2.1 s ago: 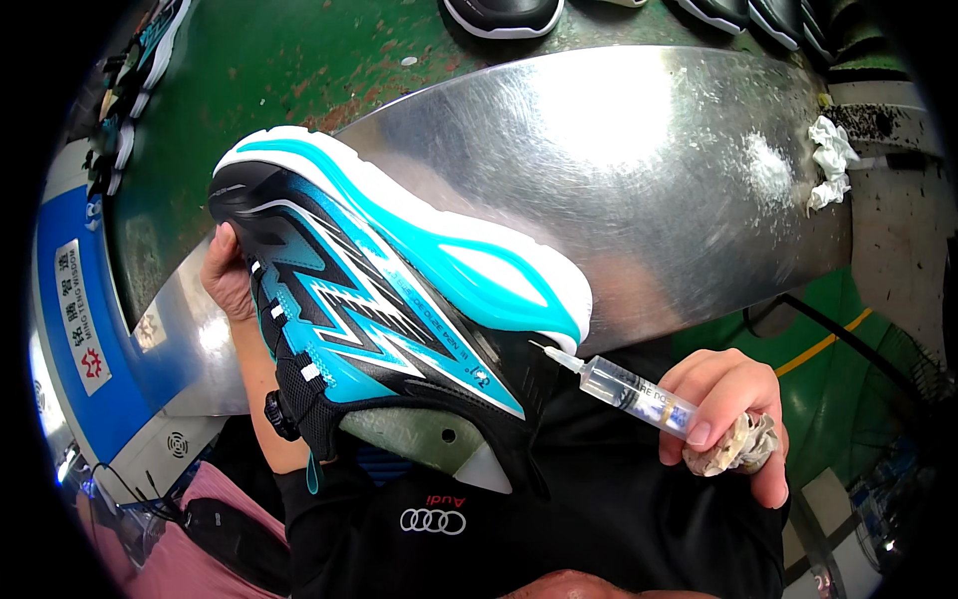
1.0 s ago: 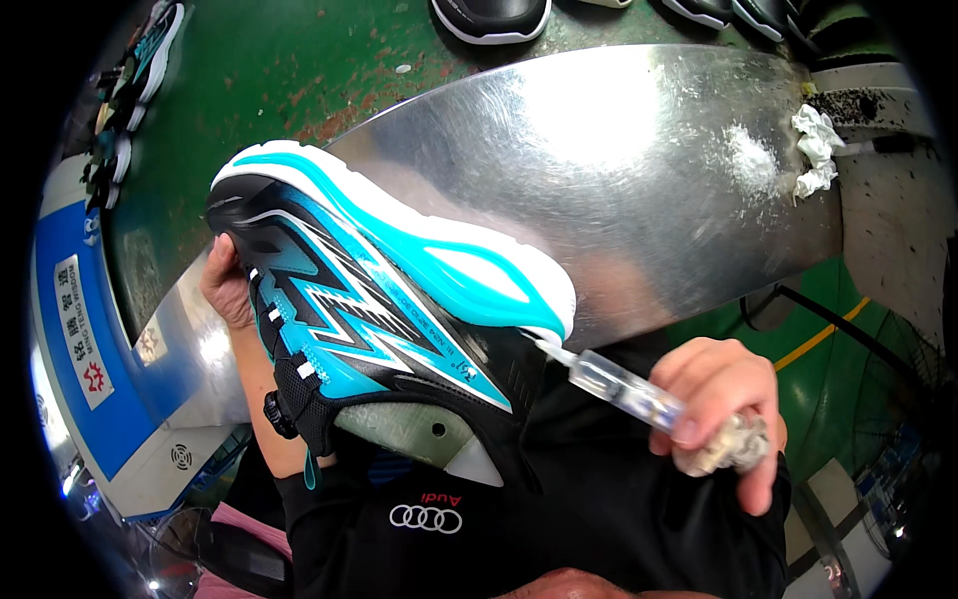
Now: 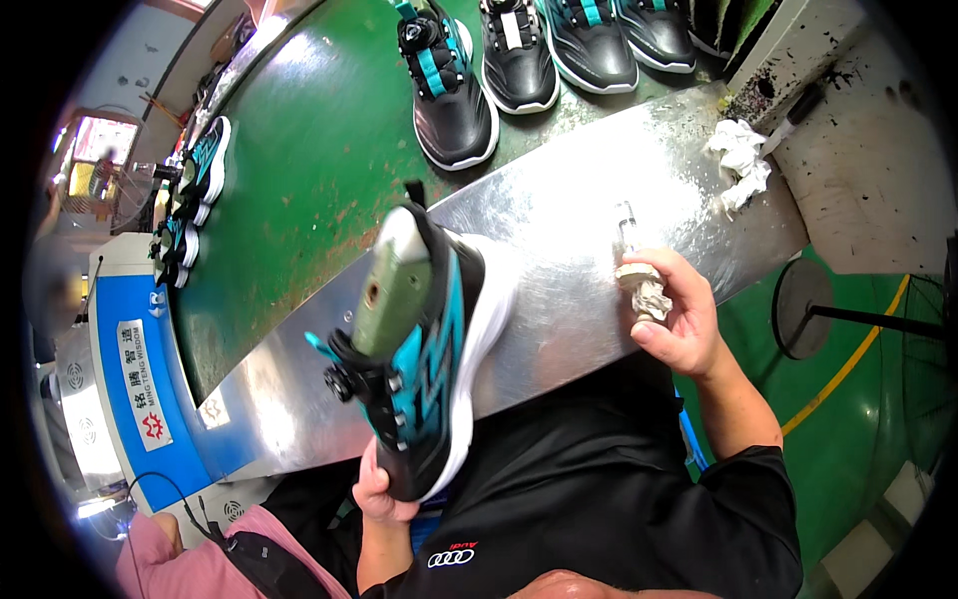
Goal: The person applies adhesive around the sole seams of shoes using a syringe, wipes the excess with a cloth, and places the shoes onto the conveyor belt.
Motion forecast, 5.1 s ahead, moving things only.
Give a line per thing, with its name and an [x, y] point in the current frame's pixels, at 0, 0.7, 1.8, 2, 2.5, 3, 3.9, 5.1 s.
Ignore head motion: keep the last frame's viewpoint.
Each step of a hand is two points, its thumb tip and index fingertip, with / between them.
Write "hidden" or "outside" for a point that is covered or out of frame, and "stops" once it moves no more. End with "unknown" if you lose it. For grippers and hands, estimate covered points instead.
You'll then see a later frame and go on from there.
black and turquoise sneaker: [427, 352] [402, 126] stops
black and turquoise sneaker: hidden [191, 316] [191, 316] [191, 316] [191, 316] [191, 316] [191, 316] [358, 322]
clear syringe with cloth wad: [633, 262] [627, 256] [653, 246] [639, 244] [639, 244] [639, 250] [618, 248] [693, 273]
left hand: [383, 476]/[399, 418] [353, 225]/[358, 225] [565, 522]/[624, 528] [543, 579]/[595, 560] [553, 563]/[590, 580] [232, 347]/[247, 335] [263, 330]/[272, 328] [290, 276]/[293, 261]
right hand: [636, 331]/[632, 263] [629, 325]/[621, 264] [650, 300]/[650, 238] [640, 307]/[638, 244] [639, 311]/[637, 254] [630, 317]/[631, 262] [599, 318]/[609, 265] [695, 342]/[693, 271]

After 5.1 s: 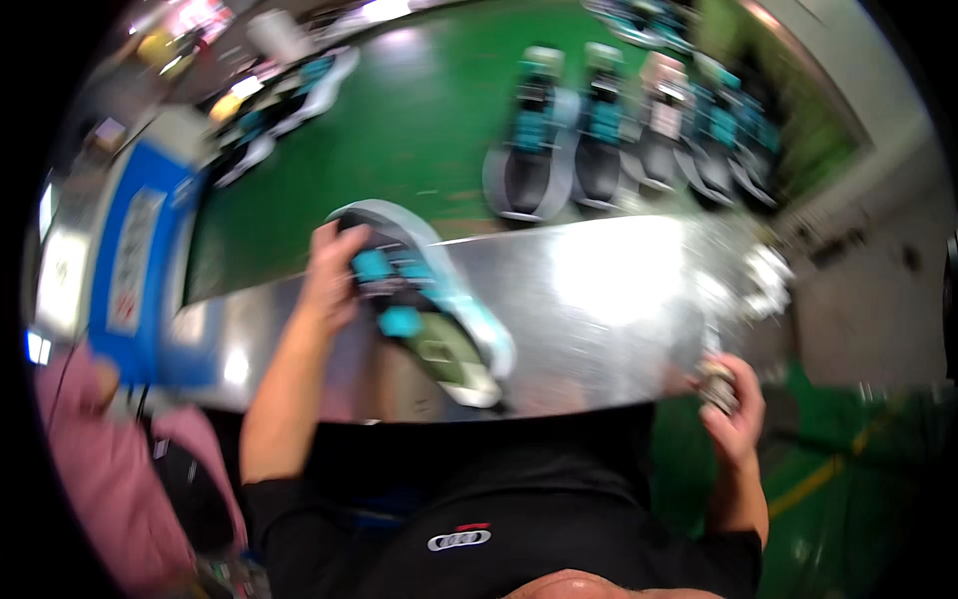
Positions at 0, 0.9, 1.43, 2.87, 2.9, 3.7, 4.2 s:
black and turquoise sneaker: [419, 299] [484, 338] [480, 352] [444, 342] [442, 342] [428, 342] [410, 349]
clear syringe with cloth wad: [714, 359] [579, 345] [528, 343] [561, 340] [560, 342] [579, 413] [583, 415]
left hand: [361, 229]/[365, 217] [422, 341]/[406, 238] [428, 369]/[403, 262] [345, 276]/[385, 220] [344, 274]/[385, 220] [340, 227]/[384, 211] [351, 222]/[392, 202]
right hand: [702, 413]/[713, 359] [785, 451]/[617, 354] [729, 460]/[548, 349] [659, 424]/[577, 353] [657, 424]/[576, 355] [646, 487]/[593, 430] [637, 486]/[596, 433]

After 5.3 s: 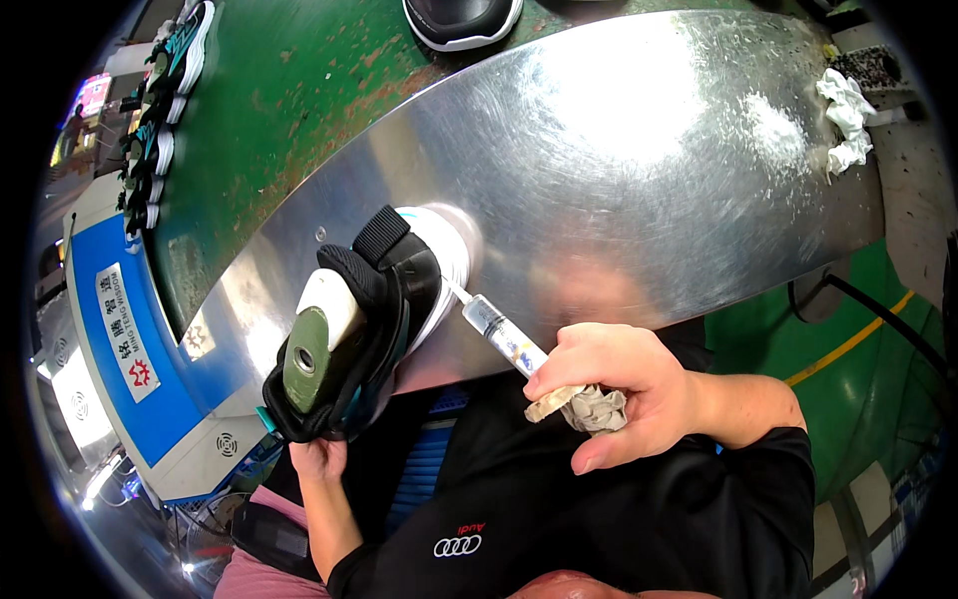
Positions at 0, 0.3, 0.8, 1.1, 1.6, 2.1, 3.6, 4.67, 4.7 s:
black and turquoise sneaker: [367, 326] [384, 326] [390, 324] [408, 329] [468, 320] [481, 302] [355, 264] outside outside
clear syringe with cloth wad: [522, 352] [522, 363] [531, 434] [617, 496] [732, 508] [720, 472] [690, 208] [702, 202] [700, 202]
left hand: [302, 417]/[295, 383] [364, 457]/[364, 397] [429, 475]/[453, 394] [465, 467]/[512, 397] [575, 385]/[605, 352] [601, 341]/[628, 301] [369, 407]/[377, 315] [175, 284]/[197, 270] [173, 285]/[195, 269]
right hand: [568, 466]/[534, 395] [562, 491]/[530, 408] [577, 551]/[533, 475] outside/[614, 548] outside/[713, 560] [665, 556]/[691, 522] [655, 284]/[676, 227] [654, 284]/[683, 215] [654, 285]/[684, 215]

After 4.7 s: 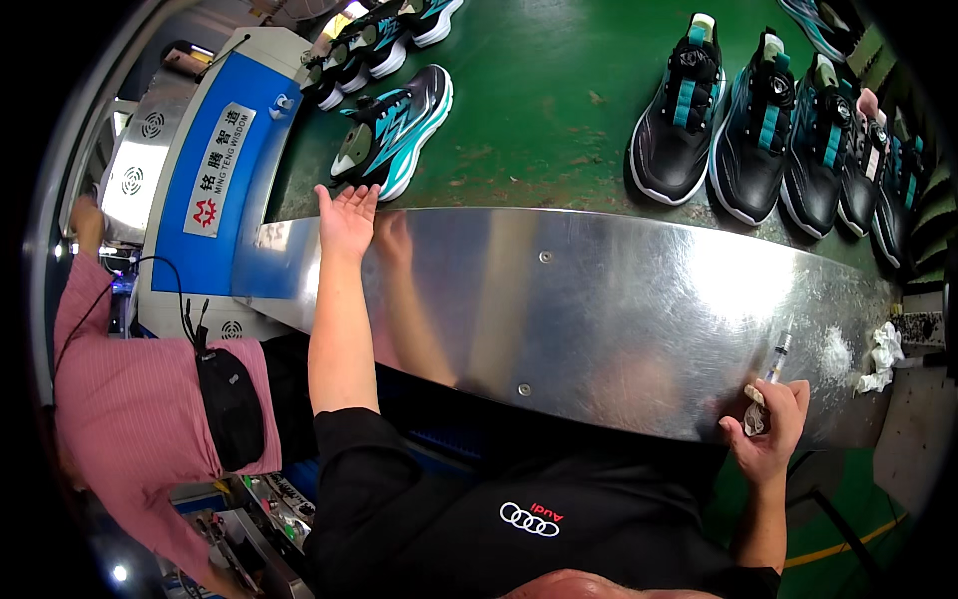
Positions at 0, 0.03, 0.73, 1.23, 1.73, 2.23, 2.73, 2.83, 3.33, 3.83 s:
black and turquoise sneaker: [394, 135] [394, 135] [416, 172] [577, 293] [528, 272] [590, 305] [584, 354] [581, 359] [584, 366] [566, 343]
clear syringe with cloth wad: [769, 377] [768, 377] [760, 376] [784, 385] [804, 415] [806, 413] [714, 429] [699, 430] [666, 428] [701, 415]
left hand: [322, 185]/[349, 192] [319, 184]/[347, 190] [349, 169]/[361, 183] [531, 376]/[541, 398] [460, 172]/[475, 182] [528, 244]/[561, 155] [538, 359]/[538, 221] [539, 369]/[533, 230] [547, 383]/[538, 243] [517, 346]/[523, 215]
right hand: [717, 418]/[756, 381] [717, 418]/[756, 381] [715, 413]/[749, 383] [736, 429]/[774, 391] [769, 447]/[801, 411] [761, 491]/[799, 413] [840, 596]/[748, 499] unknown

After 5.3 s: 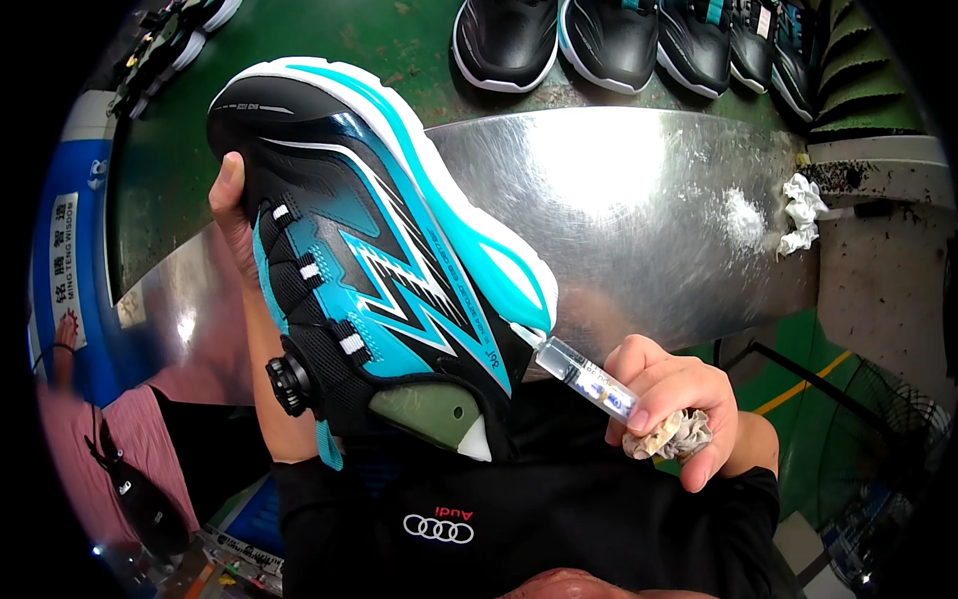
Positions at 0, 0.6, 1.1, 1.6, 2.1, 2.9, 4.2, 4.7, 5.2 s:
black and turquoise sneaker: [382, 262] [377, 272] [343, 296] [366, 326] [395, 328] [519, 334] [535, 279] [484, 303] [412, 205]
clear syringe with cloth wad: [609, 395] [605, 383] [567, 354] [546, 368] [549, 417] [704, 496] [664, 453] [724, 402] [674, 257]
left hand: [220, 159]/[290, 110] [230, 150]/[288, 110] [198, 319]/[222, 288] [296, 436]/[299, 383] [409, 486]/[418, 401] [568, 412]/[605, 369] [621, 363]/[654, 320] [564, 419]/[602, 367] [356, 364]/[370, 278]
right hand: [687, 502]/[624, 428] [660, 477]/[621, 412] [595, 454]/[584, 389] [571, 476]/[554, 401] [578, 522]/[558, 454] outside/[698, 543] [634, 483]/[648, 483] [659, 459]/[702, 436] [644, 322]/[675, 275]

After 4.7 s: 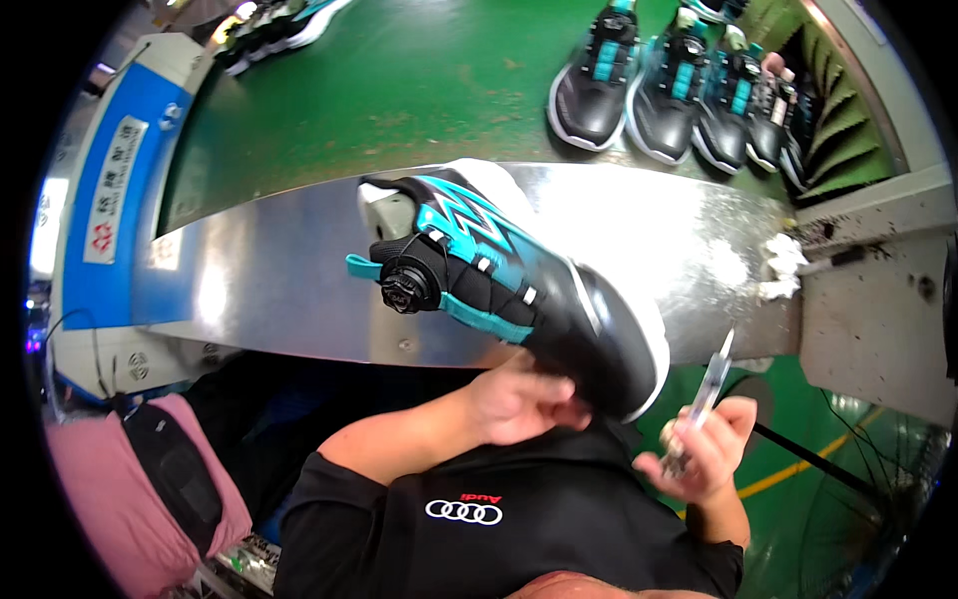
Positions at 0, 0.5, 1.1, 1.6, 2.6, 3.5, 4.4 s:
black and turquoise sneaker: [506, 285] [469, 204] [540, 76] stops
clear syringe with cloth wad: [699, 412] [663, 293] [657, 300] [642, 279] [639, 281] [701, 298] [701, 298]
left hand: [554, 392]/[591, 357] [397, 311]/[418, 263] [429, 126]/[437, 124] [378, 382]/[375, 382] [433, 349]/[430, 347] [429, 402]/[433, 396] [407, 408]/[412, 413]
right hand: [636, 456]/[675, 428] [632, 340]/[659, 298] [633, 344]/[658, 305] [617, 335]/[646, 298] [610, 345]/[642, 311] [661, 424]/[683, 381] [421, 389]/[421, 379]

